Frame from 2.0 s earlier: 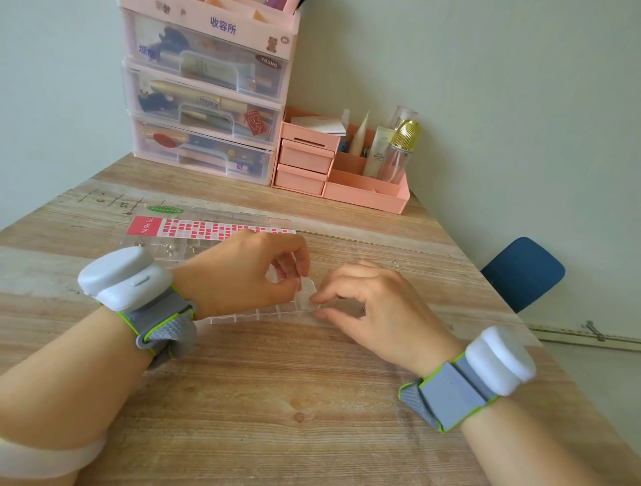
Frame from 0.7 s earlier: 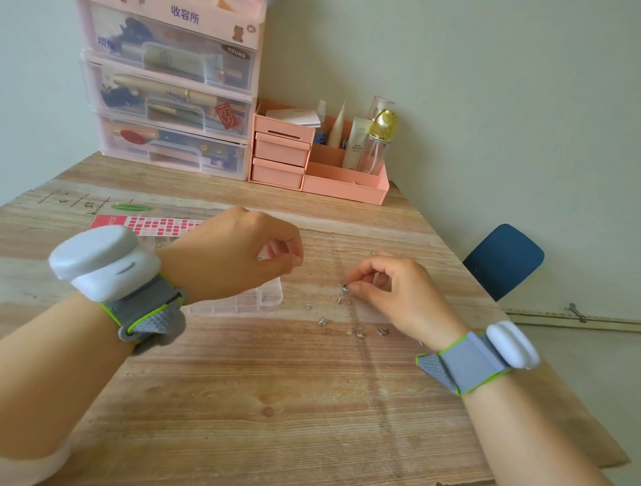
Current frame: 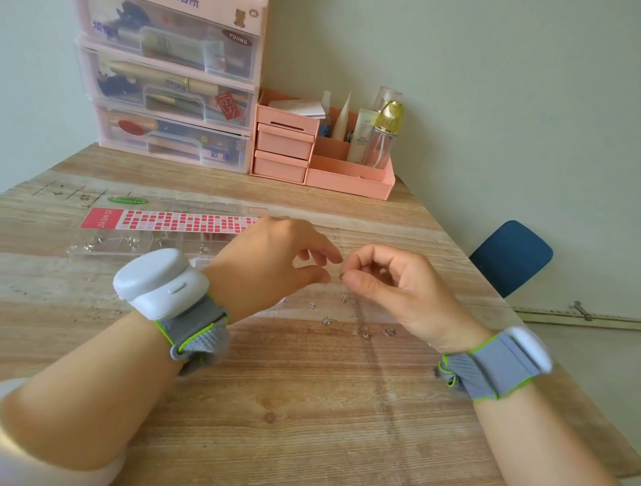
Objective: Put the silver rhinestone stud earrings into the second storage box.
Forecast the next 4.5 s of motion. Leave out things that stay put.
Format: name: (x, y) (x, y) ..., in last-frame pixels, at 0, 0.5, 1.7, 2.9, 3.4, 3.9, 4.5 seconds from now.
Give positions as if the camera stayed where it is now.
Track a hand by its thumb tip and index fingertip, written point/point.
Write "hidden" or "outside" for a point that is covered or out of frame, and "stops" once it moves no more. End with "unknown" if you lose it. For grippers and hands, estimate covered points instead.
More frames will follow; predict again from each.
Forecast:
silver rhinestone stud earring: (342, 275) (345, 267) (345, 265) (344, 252) (341, 250) (340, 256) (342, 262)
left hand: (332, 275)/(345, 260) (359, 273)/(350, 276) (351, 264)/(343, 263) (357, 258)/(349, 251) (353, 258)/(345, 250) (353, 266)/(343, 257) (352, 270)/(345, 261)
right hand: (338, 279)/(340, 279) (357, 252)/(351, 260) (347, 270)/(344, 266) (415, 224)/(400, 243) (403, 252)/(399, 266) (410, 276)/(410, 284) (408, 324)/(413, 325)

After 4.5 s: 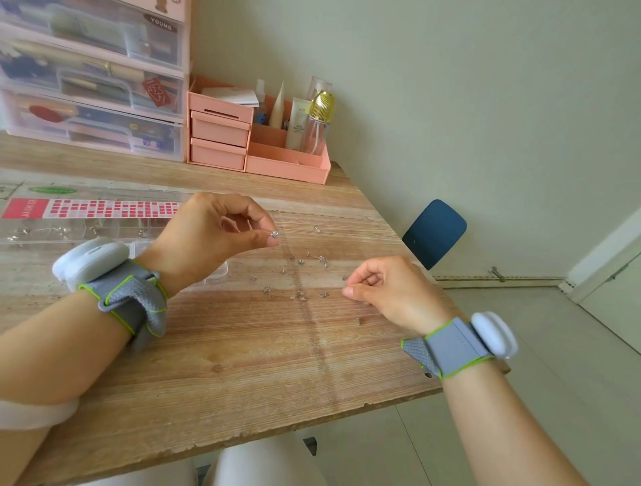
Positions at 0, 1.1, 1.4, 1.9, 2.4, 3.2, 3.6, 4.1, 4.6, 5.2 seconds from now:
silver rhinestone stud earring: (274, 234) (271, 230) (272, 230) (272, 226) (276, 222) (273, 249) (270, 247) (240, 241) (201, 264) hidden
silver rhinestone stud earring: hidden (288, 228) (288, 228) (289, 227) (284, 222) (278, 245) (275, 242) (244, 234) (200, 260) hidden
left hand: (283, 241)/(277, 234) (280, 236)/(275, 230) (279, 235)/(277, 231) (278, 232)/(280, 226) (281, 224)/(281, 225) (275, 252)/(275, 248) (270, 251)/(276, 245) (204, 244)/(211, 238) (194, 245)/(193, 250) (191, 243)/(199, 248)
right hand: (339, 287)/(344, 288) (282, 240)/(281, 208) (282, 241)/(282, 207) (285, 241)/(286, 209) (282, 231)/(277, 219) (269, 257)/(274, 251) (267, 254)/(273, 252) (241, 247)/(246, 247) (201, 266)/(210, 267) (166, 258)/(160, 255)

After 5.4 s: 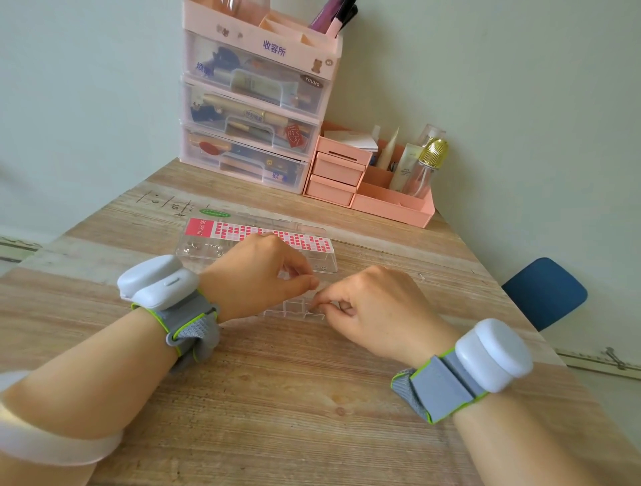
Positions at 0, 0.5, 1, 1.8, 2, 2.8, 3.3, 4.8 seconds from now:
left hand: (321, 279)/(320, 282) (315, 277)/(320, 278) (306, 272)/(313, 275) (297, 271)/(315, 273) (298, 272)/(316, 274) (305, 315)/(309, 297) (305, 305)/(301, 295) (304, 292)/(313, 284)
right hand: (318, 294)/(300, 296) (300, 298)/(298, 299) (283, 308)/(290, 307) (282, 308)/(288, 307) (284, 308)/(293, 308) (309, 281)/(318, 288) (308, 281)/(316, 287) (310, 309)/(312, 308)

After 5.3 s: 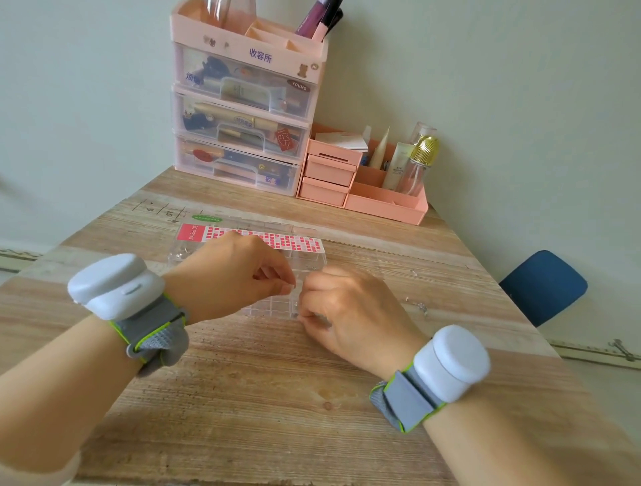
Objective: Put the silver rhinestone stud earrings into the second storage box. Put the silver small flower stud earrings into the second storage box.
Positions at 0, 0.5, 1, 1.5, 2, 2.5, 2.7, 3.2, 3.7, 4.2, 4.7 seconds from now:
silver flower stud earring: hidden (370, 331) (370, 331) (375, 334) hidden hidden hidden (380, 286) (380, 280) (370, 266) (368, 265)
left hand: (293, 285)/(300, 280) (317, 277)/(323, 280) (386, 314)/(386, 315) (390, 328)/(378, 320) (374, 320)/(374, 320) (389, 302)/(387, 298) (385, 290)/(400, 287) (376, 298)/(390, 285) (386, 290)/(388, 282) (372, 274)/(375, 269) (370, 273)/(370, 267)
right hand: (308, 308)/(317, 322) (364, 284)/(362, 286) (400, 276)/(402, 284) (403, 274)/(404, 282) (398, 274)/(400, 285) (398, 273)/(397, 282) (400, 273)/(398, 280) (404, 273)/(403, 281) (433, 273)/(427, 279) (417, 293)/(415, 302) (428, 282)/(426, 314)

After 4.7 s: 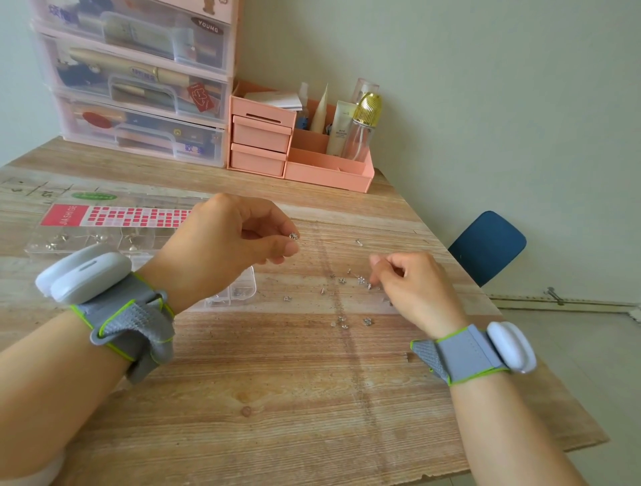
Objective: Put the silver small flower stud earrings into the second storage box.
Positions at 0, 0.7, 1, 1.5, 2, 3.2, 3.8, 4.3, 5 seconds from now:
silver flower stud earring: (293, 236) (281, 229) (291, 240) (291, 244) (291, 244) (323, 289) (322, 286) (314, 272) (305, 261)
small silver stud earring: (408, 356) (408, 356) (408, 356) (408, 356) (408, 356) (408, 356) (401, 371) (362, 341) (358, 337)
left hand: (300, 247)/(299, 239) (289, 235)/(287, 232) (299, 246)/(296, 242) (298, 251)/(297, 245) (298, 249)/(297, 246) (328, 295)/(330, 290) (327, 290)/(329, 288) (320, 277)/(321, 275) (310, 265)/(313, 263)
right hand: (371, 251)/(372, 286) (376, 238)/(368, 254) (396, 231)/(382, 246) (393, 278)/(383, 275) (370, 292)/(367, 281) (387, 310)/(386, 317) (376, 323)/(380, 333) (349, 300)/(351, 311) (361, 251)/(362, 263)

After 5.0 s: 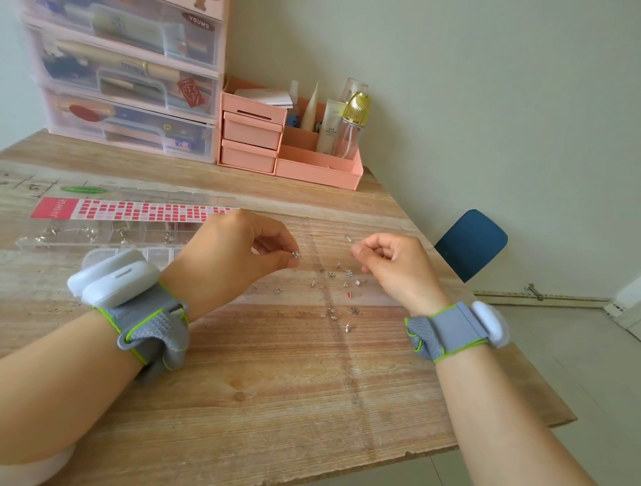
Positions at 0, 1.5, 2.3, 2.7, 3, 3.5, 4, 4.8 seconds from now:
silver flower stud earring: (295, 255) (300, 288) (306, 303) stops
small silver flower stud earring: (350, 273) (348, 270) (332, 269) (322, 268) (320, 265) (321, 267) (320, 268) (302, 250)
left hand: (301, 258)/(303, 256) (303, 291)/(309, 285) (300, 274)/(307, 273) (300, 253)/(313, 247) (312, 261)/(321, 259) (316, 269)/(319, 266) (315, 267)/(318, 266) (297, 254)/(298, 253)
right hand: (350, 246)/(351, 258) (342, 267)/(349, 275) (339, 255)/(342, 256) (327, 262)/(331, 250) (328, 268)/(349, 249) (325, 267)/(349, 247) (315, 269)/(342, 244) (329, 269)/(328, 267)

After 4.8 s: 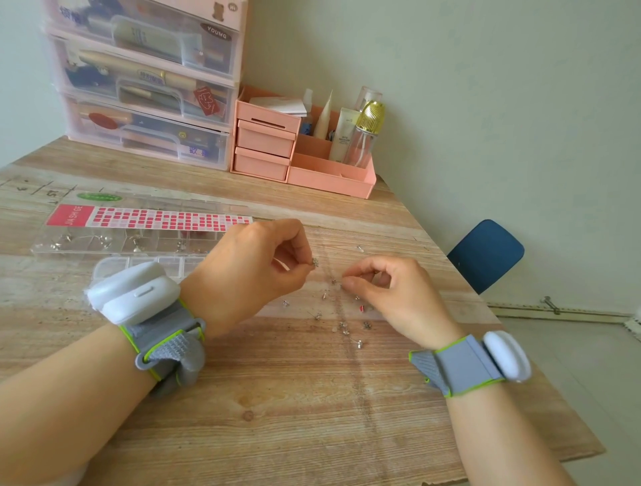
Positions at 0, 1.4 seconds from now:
small silver flower stud earring: (314, 263) (173, 227)
left hand: (310, 266)/(311, 265) (176, 235)/(167, 232)
right hand: (341, 281)/(340, 279) (241, 258)/(245, 258)

